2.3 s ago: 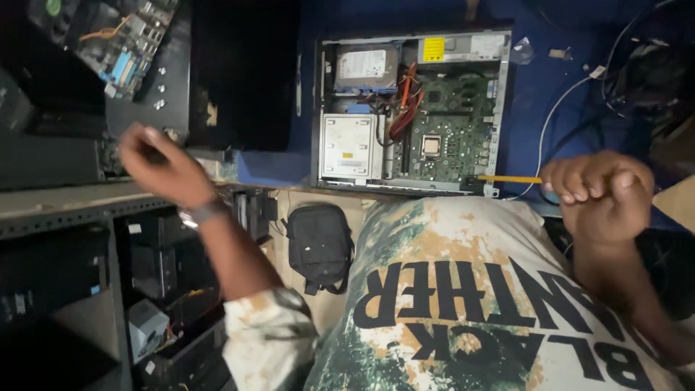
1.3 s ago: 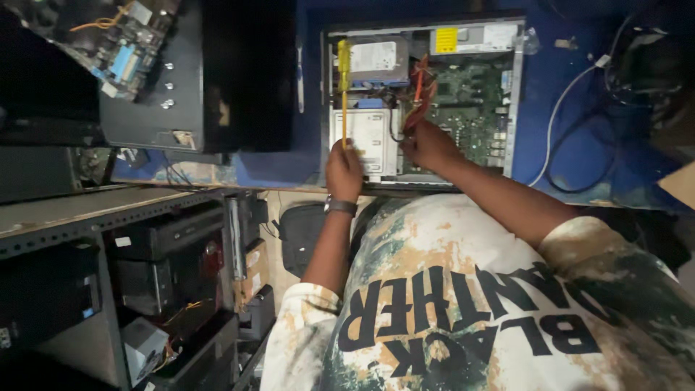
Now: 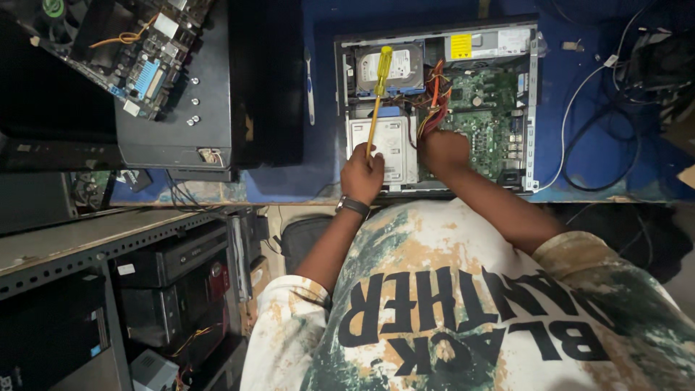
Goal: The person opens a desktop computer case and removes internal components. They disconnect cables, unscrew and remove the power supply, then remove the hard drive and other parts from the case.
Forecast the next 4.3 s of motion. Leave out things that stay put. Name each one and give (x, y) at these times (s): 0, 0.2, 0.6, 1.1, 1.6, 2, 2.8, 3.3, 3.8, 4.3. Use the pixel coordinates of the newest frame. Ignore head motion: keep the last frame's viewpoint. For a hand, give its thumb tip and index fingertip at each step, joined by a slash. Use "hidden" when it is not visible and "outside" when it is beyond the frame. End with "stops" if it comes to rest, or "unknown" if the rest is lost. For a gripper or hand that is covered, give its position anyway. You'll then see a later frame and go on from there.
long yellow screwdriver: (377, 109) (376, 106) (379, 100) (380, 99) (389, 100) (389, 90) stops
multicolored power cable bundle with white connector: (435, 115) (437, 112) (442, 108) (445, 107) (450, 102) (452, 99) (447, 94) (450, 90) (448, 78) (436, 88)
left hand: (379, 156)/(373, 149) (380, 153)/(374, 145) (398, 149)/(371, 138) (384, 146)/(375, 121) (404, 150)/(401, 132) (458, 179)/(434, 168) (455, 173)/(438, 141) (454, 171)/(436, 147) (440, 119)/(434, 111) (422, 99)/(420, 89)
right hand: (422, 139)/(430, 143) (416, 134)/(427, 139) (425, 126)/(430, 127) (425, 127)/(434, 126) (429, 124)/(439, 123) (436, 119)/(442, 116) (431, 96)/(433, 102) (431, 98)/(437, 104) (452, 74)/(453, 81) (446, 97)/(447, 108)

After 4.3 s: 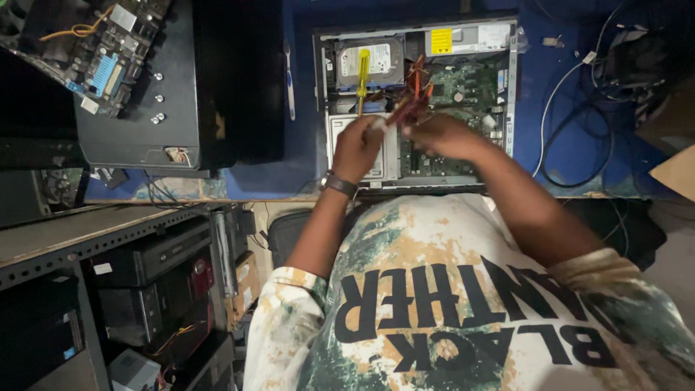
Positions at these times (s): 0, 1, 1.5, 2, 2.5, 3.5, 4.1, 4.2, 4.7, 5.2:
long yellow screwdriver: (361, 111) (353, 106) (391, 138) (483, 171) (512, 91) (530, 160) (573, 179) (568, 180) stops
open desktop computer case: (417, 106) (417, 106) (417, 106) (417, 106) (428, 103) (432, 80) (417, 78) stops
multicolored power cable bundle with white connector: (405, 111) (417, 88) stops
left hand: (382, 133)/(381, 122) (356, 142)/(365, 115) (366, 180)/(391, 157) (449, 186)/(452, 167) (430, 167)/(424, 180) (389, 114)/(377, 113) (525, 126)/(529, 117) (557, 147)/(544, 132) (582, 142)/(567, 122) (575, 142)/(564, 126)
right hand: (407, 131)/(409, 139) (445, 186)/(438, 168) (431, 177)/(444, 151) (502, 181)/(508, 174) (533, 122)/(545, 109) (553, 180)/(549, 176) (605, 207)/(594, 204) (598, 207)/(588, 205) (599, 202)/(586, 203) (597, 200)/(583, 201)

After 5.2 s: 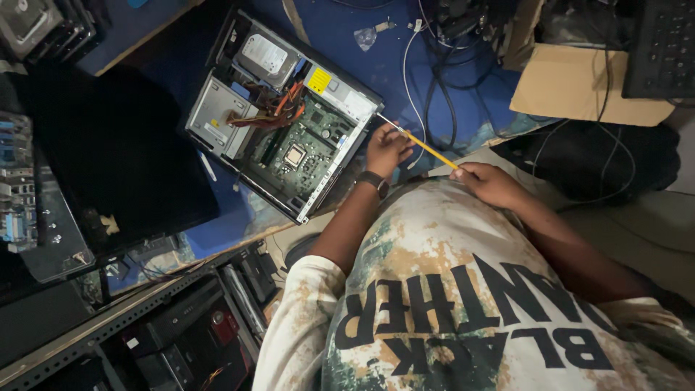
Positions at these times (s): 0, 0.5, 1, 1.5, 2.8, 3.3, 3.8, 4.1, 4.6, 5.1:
long yellow screwdriver: (439, 155) (436, 158) (435, 165) (432, 166) (437, 171) (430, 180) (432, 177) (432, 178) (437, 175) (440, 176)
left hand: (408, 130)/(400, 117) (405, 132)/(397, 118) (402, 136)/(394, 125) (401, 134)/(393, 127) (402, 134)/(399, 133) (391, 139)/(393, 135) (394, 144)/(391, 131) (402, 143)/(400, 140) (399, 140)/(398, 138) (383, 130)/(385, 121)
right hand: (458, 174)/(453, 177) (456, 176)/(450, 179) (454, 177)/(444, 190) (443, 183)/(448, 192) (458, 194)/(470, 187) (458, 209)/(457, 205) (465, 204)/(463, 204) (461, 208)/(472, 201) (469, 206)/(478, 199) (470, 206)/(474, 198)

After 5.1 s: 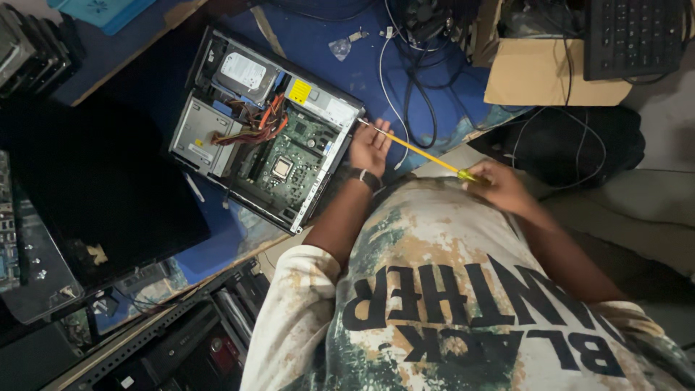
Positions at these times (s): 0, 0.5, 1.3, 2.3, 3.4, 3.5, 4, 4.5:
long yellow screwdriver: (430, 159) (429, 157) (435, 143) (392, 158) (420, 166) (430, 166) (435, 167) (430, 159)
left hand: (370, 118)/(371, 111) (358, 109)/(364, 107) (359, 105)/(365, 105) (65, 218)/(68, 220) (340, 181)/(346, 175) (369, 178)/(376, 172) (396, 134)/(393, 125) (394, 124)/(385, 118)
right hand: (463, 184)/(465, 176) (463, 184)/(471, 178) (480, 163)/(470, 152) (439, 171)/(433, 159) (454, 197)/(450, 182) (463, 198)/(459, 184) (462, 193)/(462, 189) (458, 184)/(456, 180)

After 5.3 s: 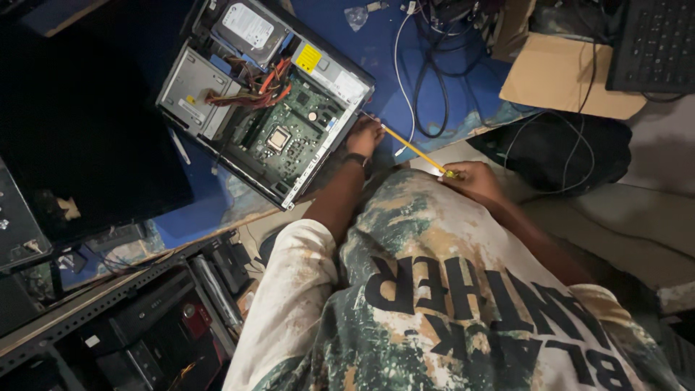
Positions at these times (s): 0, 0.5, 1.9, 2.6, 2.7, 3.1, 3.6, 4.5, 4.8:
long yellow screwdriver: (418, 152) (422, 150) (418, 154) (424, 152) (423, 150) (426, 149) (435, 146) (410, 152) (365, 184)
small silver screw: hidden hidden hidden hidden hidden (366, 112) (371, 113) (322, 138) (238, 158)
left hand: (383, 107)/(378, 100) (385, 106)/(382, 99) (395, 113)/(391, 114) (397, 114)/(388, 115) (396, 113)/(388, 108) (374, 109)/(380, 95) (368, 110)/(376, 97) (316, 143)/(318, 138) (149, 182)/(139, 182)
right hand: (434, 176)/(434, 168) (441, 163)/(453, 183) (443, 180)/(446, 173) (450, 178)/(452, 168) (451, 178)/(453, 172) (452, 171)/(457, 161) (465, 177)/(473, 163) (455, 171)/(450, 161) (411, 171)/(407, 162)

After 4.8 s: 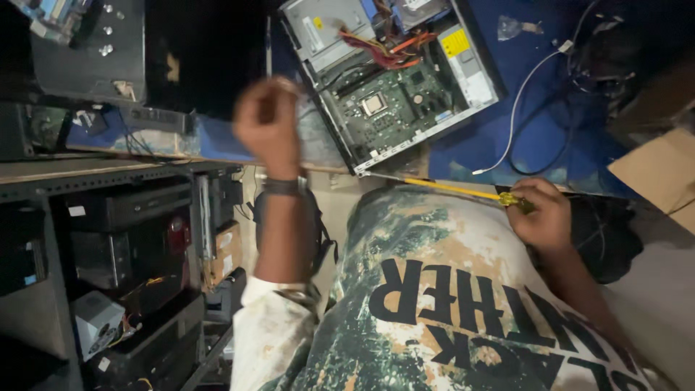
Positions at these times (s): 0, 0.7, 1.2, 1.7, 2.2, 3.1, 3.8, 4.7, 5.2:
long yellow screwdriver: (456, 190) (469, 186) (487, 187) (508, 203) (508, 187) (536, 202) (501, 165) (503, 142) (505, 120)
open desktop computer case: (386, 65) (386, 65) (386, 65) (386, 65) (386, 65) (386, 65) (383, 54) (380, 44) (377, 59)
small silver screw: (361, 107) (113, 45) hidden hidden hidden hidden hidden hidden hidden
left hand: (285, 87)/(276, 82) (116, 54)/(114, 61) (256, 111)/(251, 105) (494, 171)/(493, 160) (506, 138)/(508, 132) (435, 71)/(454, 34) (430, 40)/(437, 26) (422, 25)/(431, 13) (412, 56)/(427, 40)
right hand: (510, 200)/(513, 190) (499, 229)/(502, 216) (495, 233)/(502, 230) (514, 229)/(511, 249) (518, 217)/(517, 225) (527, 229)/(530, 251) (495, 197)/(497, 211) (491, 176)/(502, 175) (496, 162)/(506, 169)

